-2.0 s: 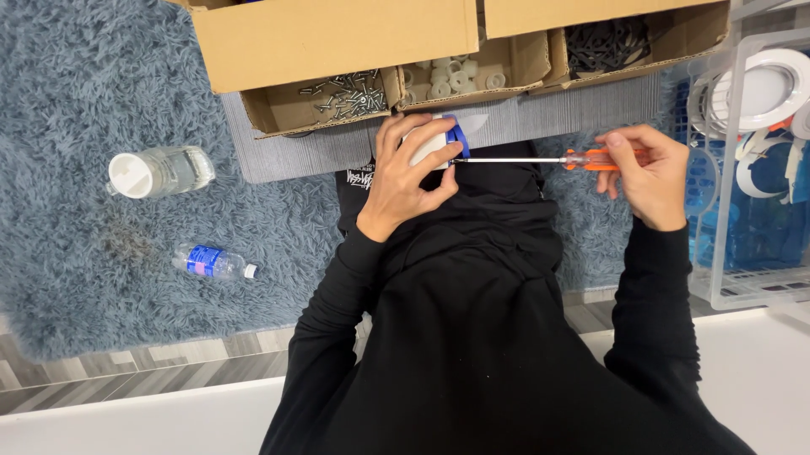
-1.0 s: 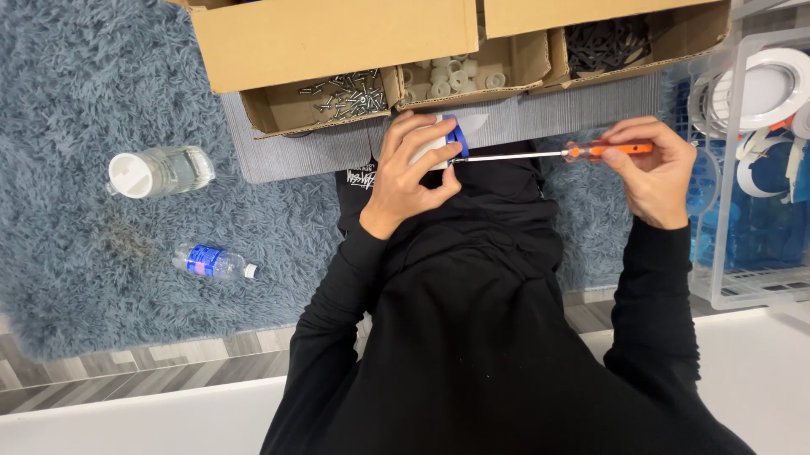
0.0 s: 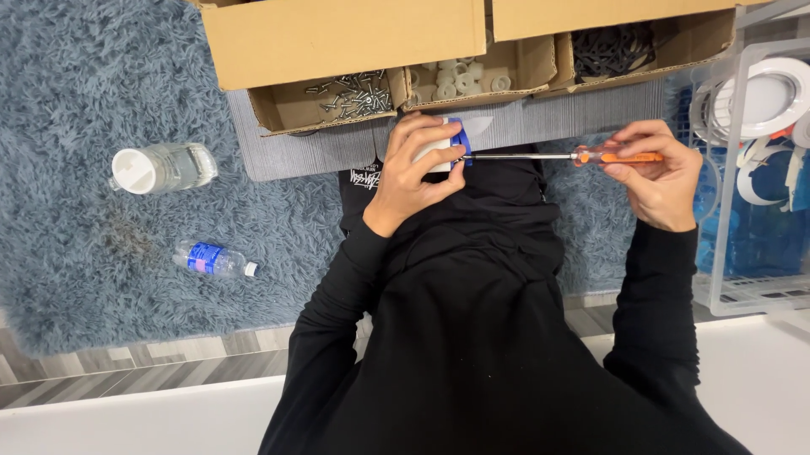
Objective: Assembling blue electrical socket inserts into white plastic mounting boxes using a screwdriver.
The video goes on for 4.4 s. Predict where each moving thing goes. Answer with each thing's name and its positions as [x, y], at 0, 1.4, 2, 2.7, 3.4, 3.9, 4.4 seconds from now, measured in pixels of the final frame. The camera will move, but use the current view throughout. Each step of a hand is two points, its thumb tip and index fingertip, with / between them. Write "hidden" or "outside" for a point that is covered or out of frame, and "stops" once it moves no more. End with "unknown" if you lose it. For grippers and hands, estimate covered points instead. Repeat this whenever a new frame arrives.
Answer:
orange-handled screwdriver: [573, 157] [530, 220] [443, 237] [474, 247] stops
blue socket insert with flip lid: [462, 140] [463, 135] [451, 153] [454, 154] [464, 214] [473, 229] [412, 208]
white plastic mounting box: [435, 145] [437, 138] [419, 159] [420, 152] [427, 151] stops
left hand: [459, 159]/[461, 150] [471, 167]/[469, 160] [378, 119]/[365, 121] [441, 172]/[442, 154] [469, 225]/[466, 169] [476, 249]/[477, 198] [426, 232]/[390, 188]
right hand: [607, 171]/[624, 157] [572, 214]/[582, 210] [479, 232]/[475, 215] [467, 169]/[466, 140] [472, 220]/[481, 168] [491, 213]/[486, 207] [707, 126]/[707, 144]

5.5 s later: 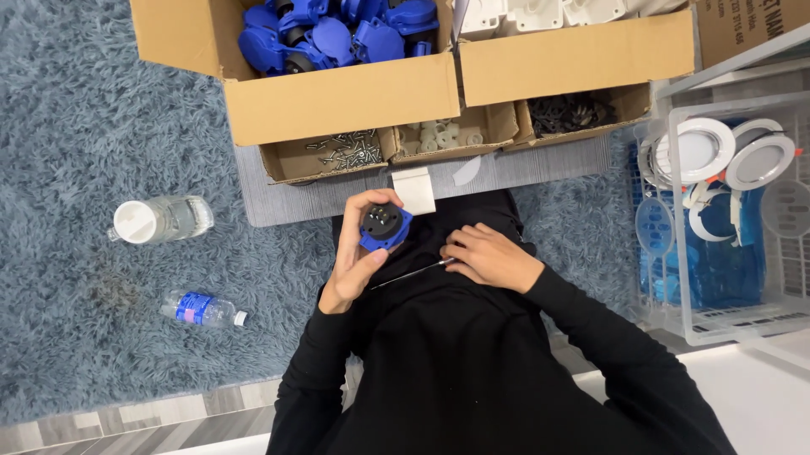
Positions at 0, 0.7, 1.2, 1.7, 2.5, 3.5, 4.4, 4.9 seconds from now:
orange-handled screwdriver: [439, 263] [468, 229] [451, 231] [455, 238] [451, 234] [445, 236] [455, 228] [459, 225]
blue socket insert with flip lid: [385, 225] [345, 216] [362, 214] [368, 214] [364, 208] [352, 200] [370, 200] [374, 199]
left hand: [388, 252]/[385, 200] [397, 211]/[353, 190] [397, 195]/[377, 184] [401, 197]/[388, 185] [395, 189]/[378, 179] [383, 179]/[358, 165] [396, 186]/[383, 173] [399, 189]/[386, 172]
right hand: [447, 270]/[449, 258] [491, 246]/[474, 222] [478, 239]/[458, 220] [481, 249]/[459, 230] [473, 247]/[458, 228] [465, 243]/[450, 227] [473, 240]/[457, 222] [476, 235]/[462, 222]

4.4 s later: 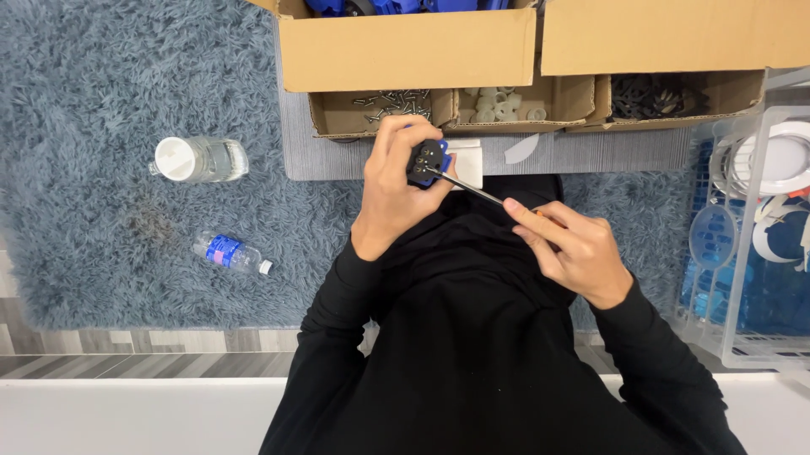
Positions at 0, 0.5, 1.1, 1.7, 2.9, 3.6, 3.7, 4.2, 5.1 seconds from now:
orange-handled screwdriver: [510, 206] [515, 202] [504, 223] [492, 253] [472, 306] stops
blue socket insert with flip lid: [428, 162] [432, 161] [410, 165] [398, 159] [459, 214] [467, 232] [466, 233] [472, 229] [467, 208]
left hand: [449, 152]/[440, 135] [451, 155]/[443, 134] [437, 157]/[428, 142] [422, 159]/[402, 130] [454, 202]/[485, 192] [457, 208]/[479, 228] [455, 208]/[481, 230] [458, 204]/[487, 226] [473, 232]/[484, 177]
right hand: [521, 222]/[508, 200] [525, 217]/[512, 201] [507, 229]/[493, 204] [503, 250]/[487, 236] [444, 227]/[459, 193] [524, 252]/[478, 214] [532, 229]/[479, 214] [498, 258]/[483, 196] [466, 247]/[492, 187]

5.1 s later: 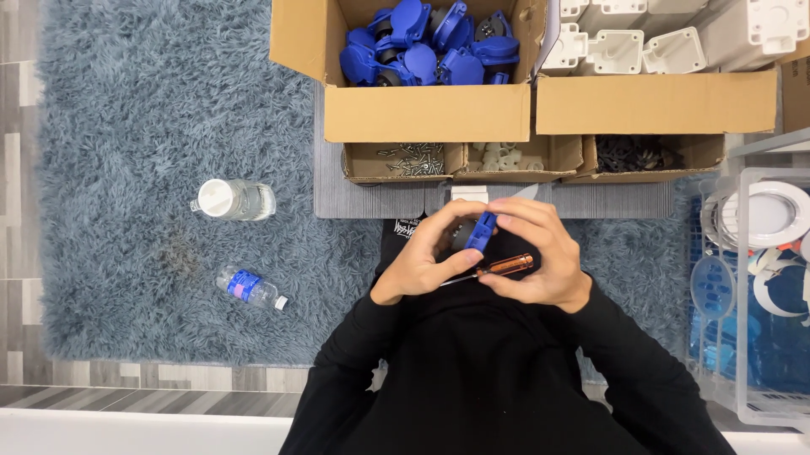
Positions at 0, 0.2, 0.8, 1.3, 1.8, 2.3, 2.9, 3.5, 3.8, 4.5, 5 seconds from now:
blue socket insert with flip lid: [476, 235] [476, 234] [477, 232] [482, 227] [485, 212] [477, 219] [486, 225] [480, 228] [479, 228] [489, 211] [505, 218]
left hand: [481, 255]/[491, 209] [492, 268]/[484, 204] [494, 252]/[485, 206] [490, 253]/[479, 197] [488, 249]/[472, 180] [494, 243]/[481, 190] [496, 233]/[494, 204] [490, 245]/[473, 217] [493, 244]/[479, 221] [493, 226]/[490, 205] [500, 227]/[513, 205]
right hand: [475, 269]/[498, 216] [497, 263]/[505, 209] [504, 233]/[502, 210] [510, 229]/[507, 205] [502, 226]/[513, 208] [504, 244]/[505, 210] [494, 233]/[501, 195] [542, 214]/[513, 186] [529, 211]/[502, 183] [510, 218]/[502, 182] [498, 231]/[503, 189]

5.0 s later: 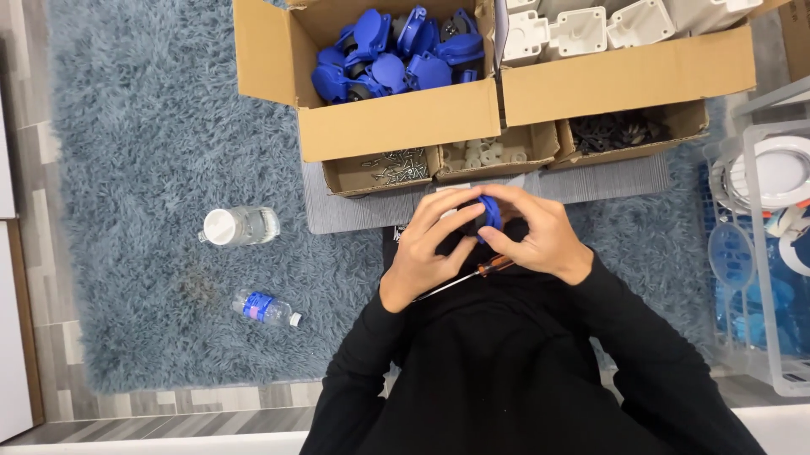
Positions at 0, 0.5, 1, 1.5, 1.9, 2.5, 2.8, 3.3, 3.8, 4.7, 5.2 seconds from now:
white plastic mounting box: [454, 200] [454, 200] [454, 200] [454, 200] [458, 208] [465, 226] [467, 244] [481, 232] [487, 228] [475, 231] [472, 233]
left hand: [481, 226]/[486, 203] [472, 229]/[462, 173] [488, 230]/[485, 199] [485, 214]/[484, 170] [406, 45]/[367, 43] [425, 226]/[417, 201] [452, 250]/[465, 198] [492, 259]/[479, 207] [468, 265]/[458, 187] [467, 245]/[474, 210] [456, 238]/[464, 188]
right hand: [481, 230]/[481, 187] [479, 228]/[484, 199] [491, 225]/[487, 186] [480, 232]/[495, 184] [472, 231]/[475, 200] [454, 253]/[470, 208] [458, 265]/[481, 224] [494, 250]/[490, 192] [478, 262]/[508, 231] [472, 266]/[497, 193] [472, 263]/[487, 204]

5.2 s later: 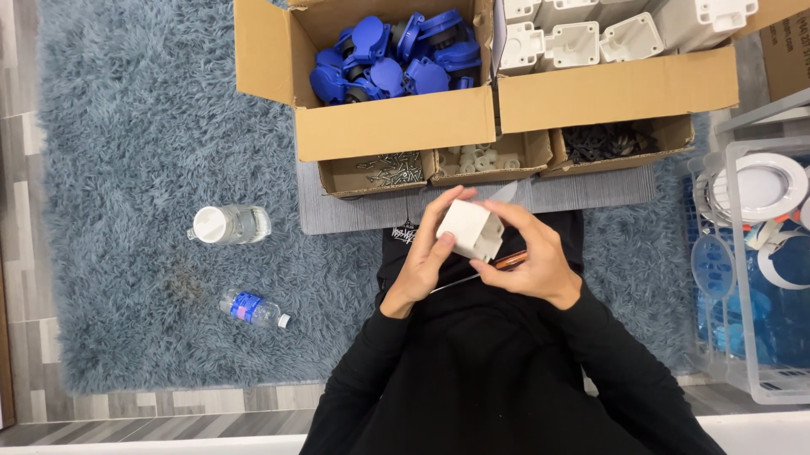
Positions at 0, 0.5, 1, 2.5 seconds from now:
left hand: [454, 235]/[462, 186] [473, 250]/[458, 196] [488, 270]/[466, 191] [483, 275]/[466, 190]
right hand: [468, 260]/[485, 202] [474, 261]/[481, 195] [472, 258]/[486, 199] [474, 254]/[476, 228]

